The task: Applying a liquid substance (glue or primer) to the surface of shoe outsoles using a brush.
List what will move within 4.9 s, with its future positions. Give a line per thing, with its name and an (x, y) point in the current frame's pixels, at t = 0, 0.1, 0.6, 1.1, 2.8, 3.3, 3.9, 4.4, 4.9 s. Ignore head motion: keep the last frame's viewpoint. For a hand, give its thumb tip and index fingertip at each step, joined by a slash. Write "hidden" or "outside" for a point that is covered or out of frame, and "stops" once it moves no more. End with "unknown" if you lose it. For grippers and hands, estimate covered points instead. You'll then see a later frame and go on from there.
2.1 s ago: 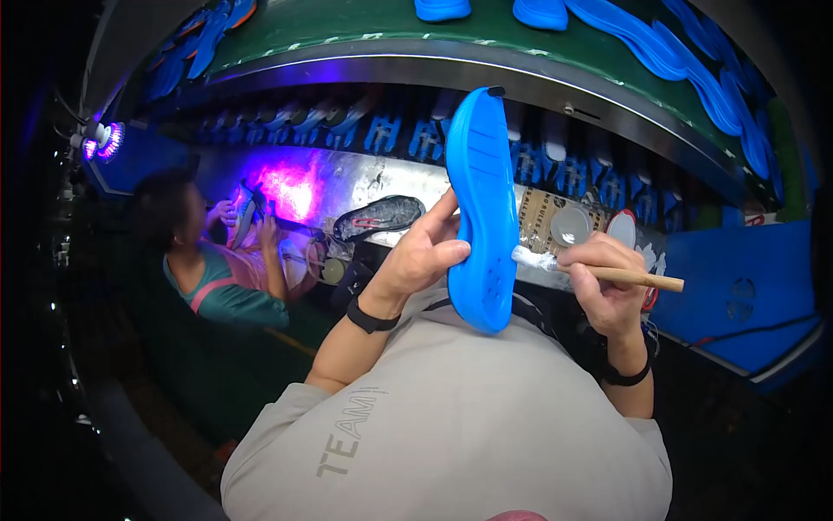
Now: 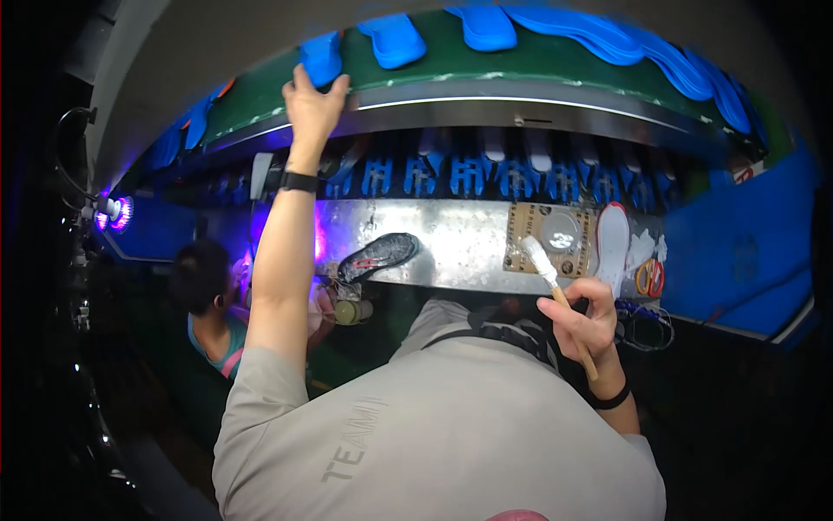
wooden brush with white-wrapped tip: (561, 302) (559, 301) (561, 288) (630, 324) (630, 243) (658, 294) (649, 299) (656, 308) (670, 316)
blue shoe outsole: (320, 55) (323, 75) (328, 62) (334, 48) stops
left hand: (337, 77)/(297, 66) (343, 73)/(313, 63) (347, 73)/(317, 62) (318, 70)/(291, 61) (601, 315)/(611, 285) (606, 306)/(612, 289) (625, 268)/(624, 267) (634, 281)/(630, 285) (625, 286)/(620, 294)
right hand: (558, 309)/(545, 305) (558, 308)/(546, 300) (554, 284)/(552, 271) (624, 307)/(618, 304) (628, 244)/(630, 236) (660, 287)/(650, 281) (659, 293)/(642, 285) (667, 305)/(653, 291) (680, 318)/(672, 305)

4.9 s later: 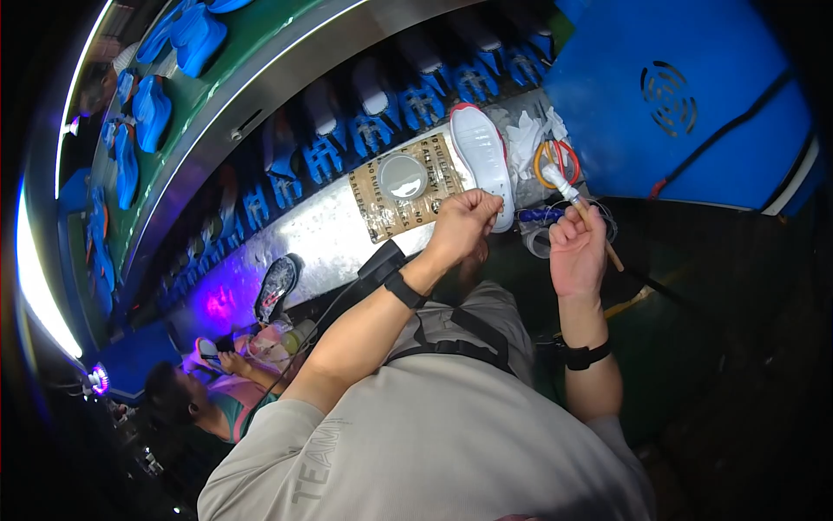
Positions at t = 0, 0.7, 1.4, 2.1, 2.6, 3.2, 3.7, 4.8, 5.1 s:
wooden brush with white-wrapped tip: (582, 212) (550, 242) (550, 237) (550, 238) (545, 246) (570, 267) (517, 271) (396, 247) (398, 244)
left hand: (500, 201)/(499, 212) (495, 177)/(505, 182) (500, 192)/(506, 203) (501, 198)/(509, 204) (491, 204)/(500, 214) (504, 153)/(506, 165) (511, 263)/(527, 266) (394, 251)/(398, 248) (395, 255)/(411, 268)
right hand: (598, 209)/(579, 197) (542, 246)/(543, 222) (546, 240)/(542, 213) (559, 243)/(546, 216) (542, 248)/(533, 222) (578, 264)/(569, 240) (513, 264)/(519, 247) (408, 213)/(430, 223) (412, 192)/(423, 218)

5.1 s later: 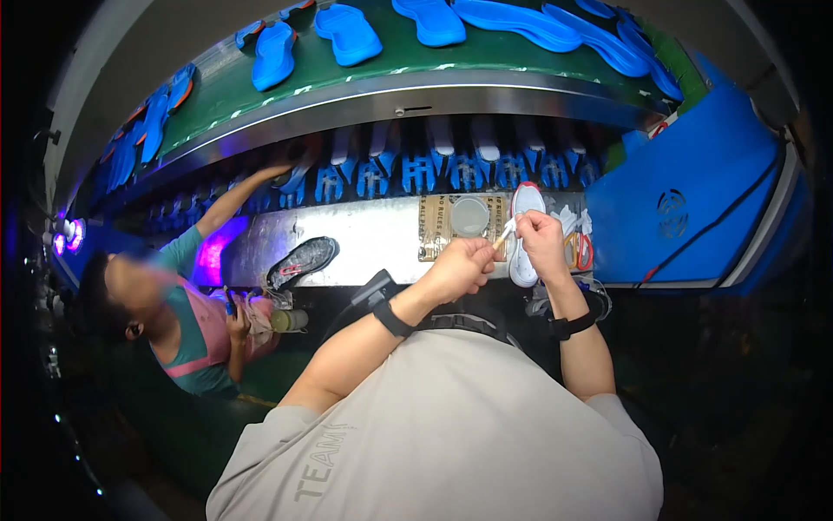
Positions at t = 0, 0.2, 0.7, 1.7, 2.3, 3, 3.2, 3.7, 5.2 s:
wooden brush with white-wrapped tip: (496, 245) (496, 245) (494, 243) (485, 266) (482, 266) (490, 271) (489, 273) (494, 283) (474, 267)
left hand: (493, 250)/(500, 264) (496, 250)/(500, 258) (490, 248)/(500, 255) (484, 277)/(484, 280) (485, 274)/(483, 267) (492, 281)/(493, 273) (490, 283)/(490, 278) (491, 285)/(504, 295) (476, 280)/(477, 262)
right hand: (520, 214)/(519, 234) (523, 211)/(518, 231) (508, 227)/(516, 229) (538, 209)/(540, 231) (503, 250)/(510, 253) (514, 248)/(518, 259) (506, 257)/(521, 265) (506, 274)/(524, 283) (486, 261)/(498, 269)

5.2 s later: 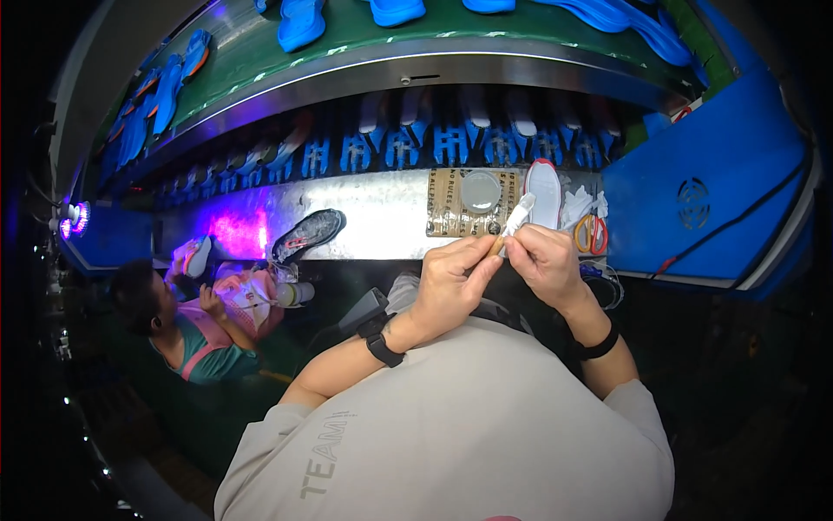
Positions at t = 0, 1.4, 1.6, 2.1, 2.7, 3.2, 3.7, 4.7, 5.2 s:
wooden brush with white-wrapped tip: (496, 247) (449, 257) (448, 266) (435, 280) (436, 272) (424, 280) (416, 268) (450, 224) (508, 205)
blue shoe outsole with orange trim: (195, 55) (195, 55) (195, 55) (195, 55) (195, 55) (195, 55) (195, 55) (195, 55) (205, 87)
left hand: (497, 263)/(499, 242) (446, 268)/(451, 253) (445, 278)/(449, 261) (424, 286)/(453, 284) (427, 280)/(447, 272) (425, 292)/(429, 274) (413, 278)/(429, 267) (356, 197)/(365, 195) (249, 70)/(244, 65)
right hand: (509, 242)/(522, 251) (503, 266)/(500, 253) (498, 231)/(491, 221) (477, 226)/(470, 223) (484, 226)/(464, 213) (477, 232)/(465, 221) (465, 245)/(451, 219) (453, 231)/(450, 212) (526, 208)/(512, 200)

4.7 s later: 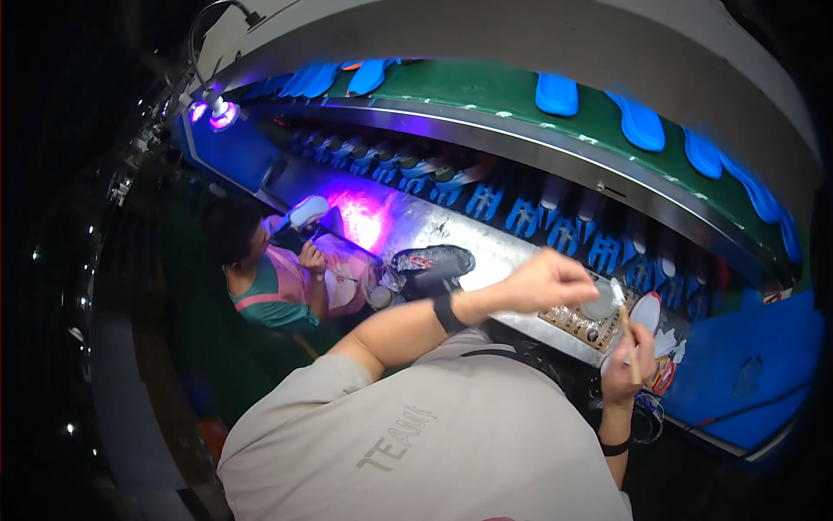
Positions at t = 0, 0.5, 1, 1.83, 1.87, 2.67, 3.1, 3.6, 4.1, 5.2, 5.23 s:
wooden brush with white-wrapped tip: (627, 332) (654, 329) (645, 321) (631, 313) (631, 313) (608, 265) (597, 276) (594, 296) (584, 306) (572, 318) (576, 315)
blue shoe outsole with orange trim: (370, 76) (412, 92) (449, 108) (493, 127) (498, 129) (516, 222) (519, 225) (517, 226) (508, 222) (488, 206) (488, 205)
left hand: (590, 287)/(588, 285) (482, 88)/(476, 79) (423, 92)/(408, 92) (439, 152)/(474, 140) (445, 158)/(477, 143) (507, 290)/(512, 235) (510, 299)/(516, 238) (499, 288)/(518, 241) (489, 291)/(509, 234) (476, 284)/(492, 219) (474, 279)/(492, 220)
right hand: (626, 338)/(632, 324) (665, 337)/(657, 326) (652, 323)/(649, 314) (626, 308)/(624, 309) (628, 309)/(626, 310) (610, 268)/(607, 252) (596, 277)/(592, 265) (592, 297)/(587, 285) (582, 308)/(577, 294) (571, 320)/(565, 305) (578, 318)/(571, 305)

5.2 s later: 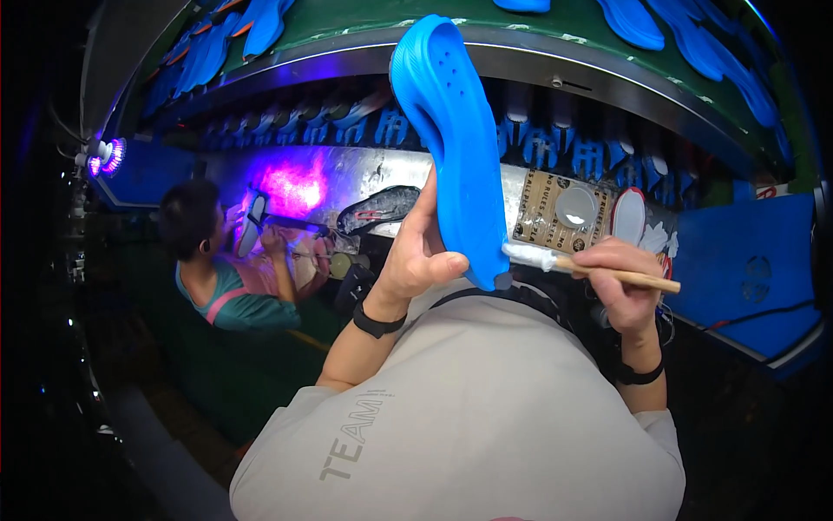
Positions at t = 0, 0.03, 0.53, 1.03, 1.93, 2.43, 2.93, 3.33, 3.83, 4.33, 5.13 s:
wooden brush with white-wrapped tip: (591, 270) (595, 265) (635, 242) (623, 245) (609, 220) (609, 209) (588, 227) (593, 206) (580, 226) (565, 243) (544, 268)
blue shoe outsole with orange trim: (458, 156) (457, 155) (455, 145) (266, 30) (254, 8) (254, 8) (254, 8) (254, 8) (254, 8) hidden hidden
blue shoe outsole with orange trim: (264, 26) (264, 26) (264, 26) (264, 26) (402, 236) (477, 225) (477, 226) (472, 232) (469, 222) (460, 216) (419, 213)
left hand: (465, 261)/(458, 158) (461, 255)/(459, 160) (382, 164)/(468, 148) (264, 44)/(246, 61) (339, 153)/(367, 149) (448, 255)/(478, 209) (451, 261)/(479, 204) (444, 264)/(476, 207) (443, 266)/(468, 199) (438, 259)/(460, 189) (410, 237)/(423, 182)
right hand: (591, 272)/(580, 255) (599, 268)/(587, 252) (644, 245)/(634, 226) (624, 241)/(620, 232) (601, 213)/(599, 213) (612, 208)/(605, 195) (583, 225)/(576, 212) (588, 207)/(580, 193) (577, 228)/(568, 213) (562, 247)/(551, 233) (547, 268)/(535, 257)

